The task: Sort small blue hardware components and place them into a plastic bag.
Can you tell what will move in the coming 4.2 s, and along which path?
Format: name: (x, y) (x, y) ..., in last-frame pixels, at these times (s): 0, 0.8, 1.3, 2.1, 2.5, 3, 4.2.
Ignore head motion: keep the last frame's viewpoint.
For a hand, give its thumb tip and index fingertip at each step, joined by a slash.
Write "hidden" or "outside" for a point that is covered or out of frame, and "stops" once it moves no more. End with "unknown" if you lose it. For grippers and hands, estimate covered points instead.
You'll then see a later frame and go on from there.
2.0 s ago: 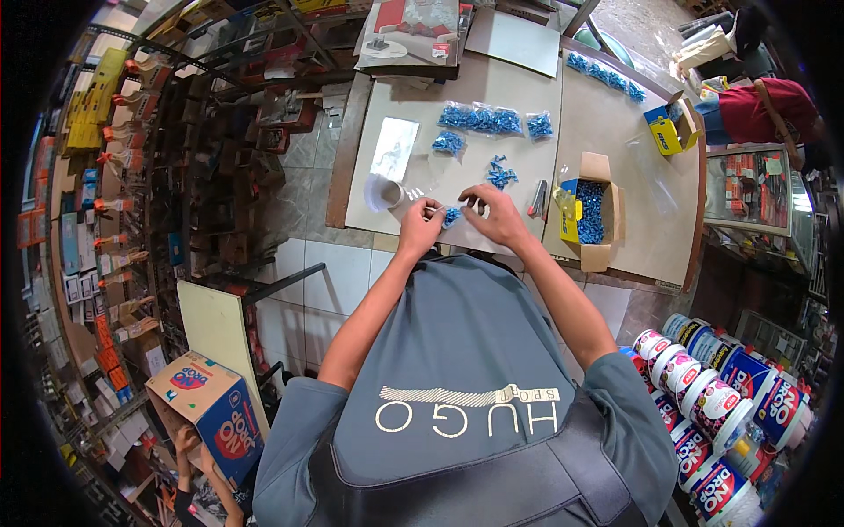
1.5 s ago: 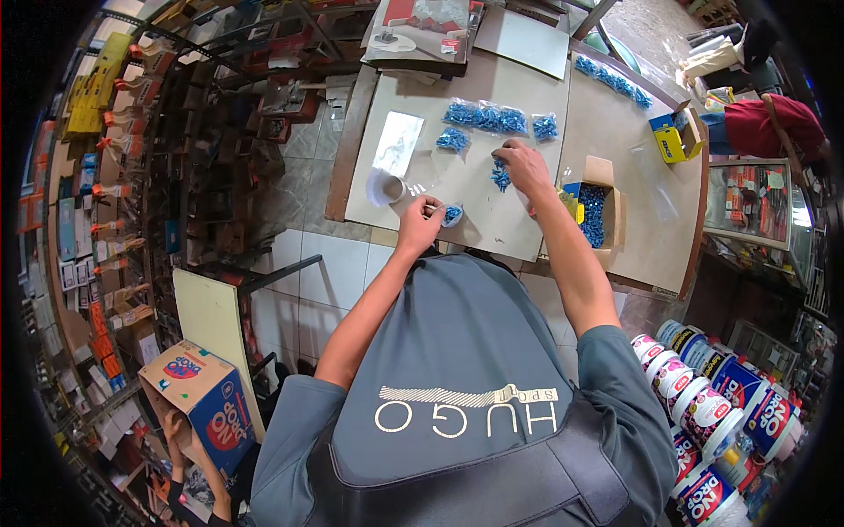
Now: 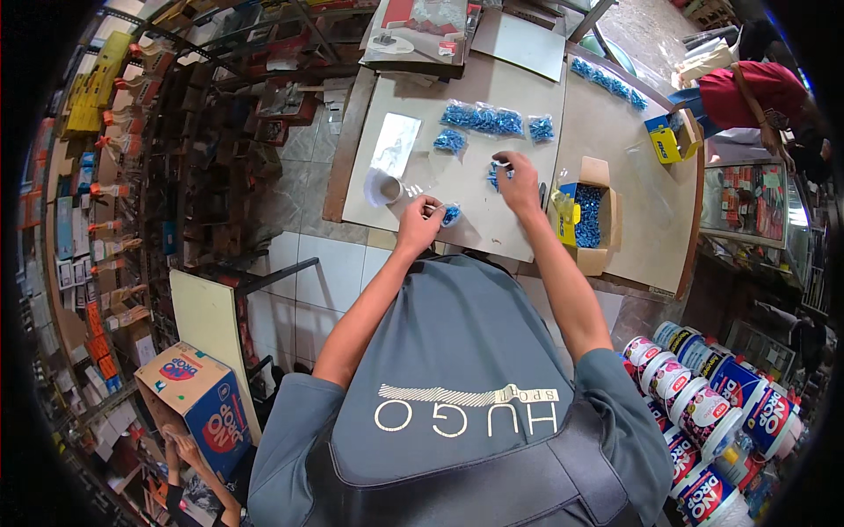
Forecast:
bunch of small blue components: (501, 166) (499, 172) (455, 204) hidden hidden hidden hidden
bunch of small blue components: hidden hidden (509, 177) (509, 178) (517, 174) (457, 213) hidden
right hand: (496, 172)/(492, 161) (488, 175)/(486, 164) (460, 214)/(453, 199) (514, 182)/(511, 172) (516, 173)/(514, 166) (465, 221)/(460, 208) (508, 177)/(505, 169)

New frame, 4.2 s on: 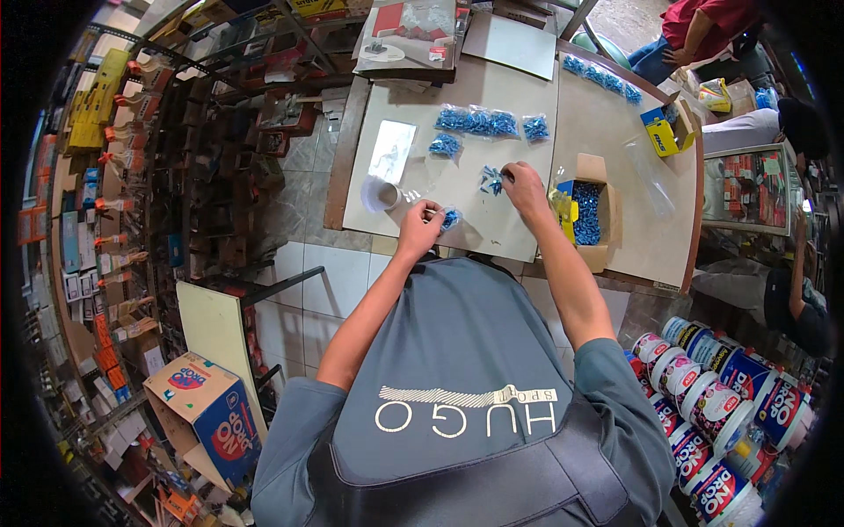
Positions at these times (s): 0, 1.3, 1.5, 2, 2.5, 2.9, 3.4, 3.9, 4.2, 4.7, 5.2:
bunch of small blue components: (502, 177) (503, 182) (506, 182) (451, 210) hidden hidden hidden hidden hidden hidden hidden
bunch of small blue components: hidden hidden hidden (498, 186) (499, 187) (500, 187) (499, 188) (453, 211) (450, 212) hidden hidden
right hand: (505, 178)/(502, 170) (505, 187)/(502, 178) (506, 186)/(505, 178) (455, 213)/(453, 204) (478, 202)/(474, 186) (502, 193)/(500, 182) (489, 195)/(494, 186) (454, 218)/(458, 208) (455, 219)/(459, 206) (494, 196)/(493, 183) (483, 193)/(484, 186)

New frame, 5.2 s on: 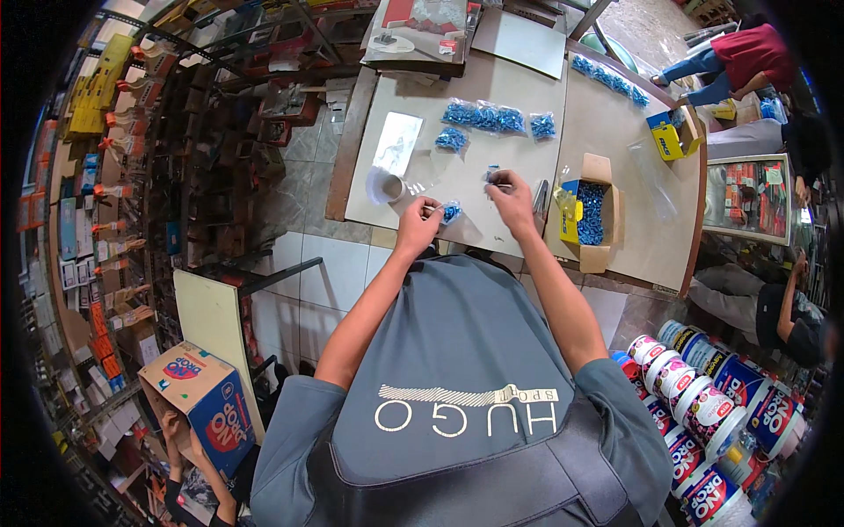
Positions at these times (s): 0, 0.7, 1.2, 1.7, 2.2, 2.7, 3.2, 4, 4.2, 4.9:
bunch of small blue components: (492, 180) (453, 205) hidden hidden hidden hidden hidden hidden hidden hidden
bunch of small blue components: hidden (495, 187) (497, 188) (485, 194) (455, 213) hidden hidden hidden hidden hidden
bunch of small blue components: (493, 167) (493, 167) (493, 167) (493, 167) (493, 167) (491, 170) (476, 187) hidden hidden hidden
right hand: (488, 189)/(490, 182) (463, 211)/(462, 198) (502, 193)/(498, 181) (478, 201)/(483, 192) (457, 223)/(458, 210) (501, 179)/(491, 171) (475, 193)/(477, 181) (451, 226)/(450, 213) (452, 226)/(452, 214) (454, 213)/(446, 209)

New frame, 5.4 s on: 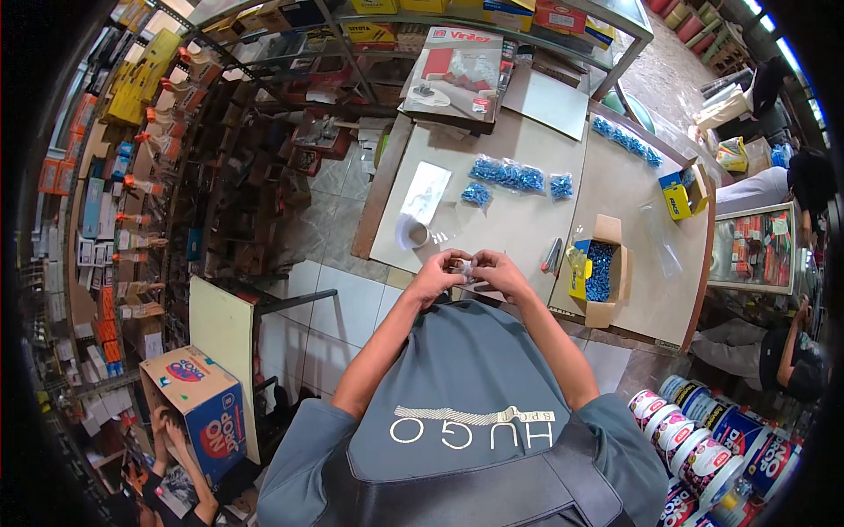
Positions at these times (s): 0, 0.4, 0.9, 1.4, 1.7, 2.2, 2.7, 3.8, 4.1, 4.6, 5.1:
small clear plastic bag of blue components: (466, 269) (466, 260) (472, 260) (473, 264) (474, 267) (468, 265) (470, 268) (463, 277) (463, 279) (459, 285) (454, 288)
left hand: (465, 279)/(470, 258) (458, 255)/(457, 248) (461, 262)/(456, 256) (463, 261)/(456, 251) (463, 264)/(460, 258) (463, 266)/(458, 257) (457, 266)/(449, 262) (464, 270)/(468, 266) (466, 267)/(471, 264) (458, 271)/(468, 265) (453, 270)/(464, 266)
right hand: (471, 272)/(472, 268) (477, 259)/(480, 253) (483, 262)/(484, 251) (484, 264)/(483, 254) (490, 265)/(487, 254) (477, 271)/(481, 259) (469, 276)/(472, 262) (482, 258)/(484, 260) (482, 261)/(485, 257) (487, 269)/(484, 266) (493, 277)/(487, 272)

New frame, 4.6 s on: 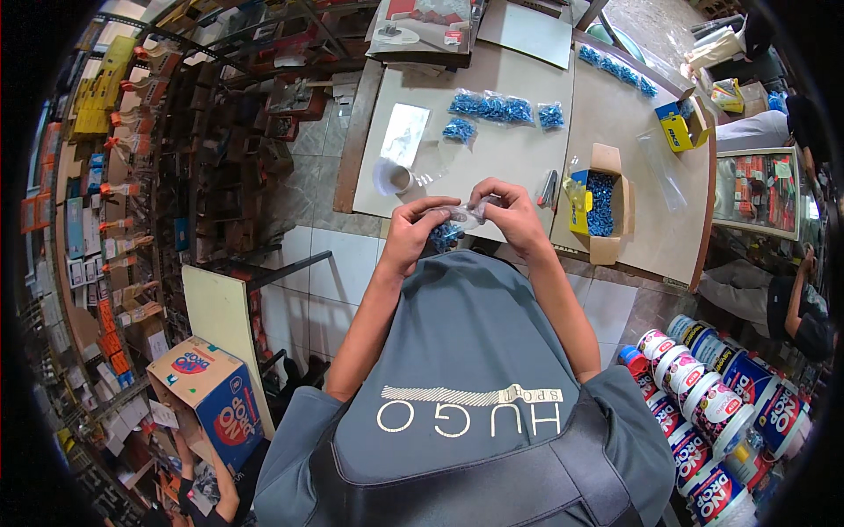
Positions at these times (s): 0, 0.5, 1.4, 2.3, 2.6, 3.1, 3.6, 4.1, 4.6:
left hand: (445, 212)/(456, 205) (440, 212)/(451, 206) (454, 221)/(457, 212) (453, 227)/(452, 215) (456, 230)/(455, 215) (465, 230)/(464, 222) (459, 225)/(461, 215) (454, 216)/(457, 205) (459, 217)/(460, 206)
right hand: (477, 208)/(473, 204) (485, 216)/(477, 210) (478, 217)/(474, 204) (471, 228)/(473, 226) (464, 220)/(474, 216) (463, 215)/(479, 213) (471, 217)/(466, 206) (473, 208)/(466, 197) (469, 208)/(470, 205)

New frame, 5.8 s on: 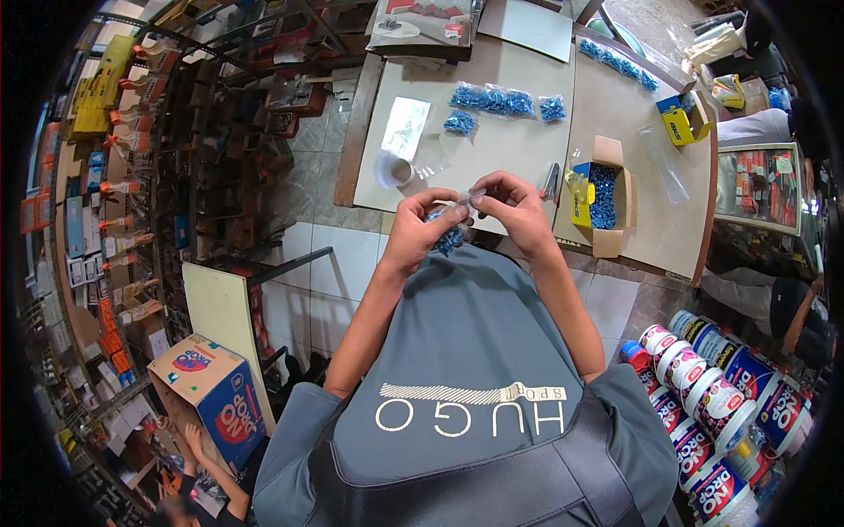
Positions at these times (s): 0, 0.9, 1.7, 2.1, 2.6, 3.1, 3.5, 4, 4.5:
small clear plastic bag of blue components: (450, 228) (450, 231) (457, 221) (459, 221) (462, 220) (459, 219) (460, 222) (461, 211) (464, 216)
left hand: (461, 211)/(464, 201) (457, 211)/(462, 200) (457, 200)/(456, 191) (459, 199)/(460, 191) (458, 195)/(460, 190) (456, 196)/(458, 187) (465, 204)/(465, 192) (457, 199)/(457, 187) (456, 198)/(457, 187)

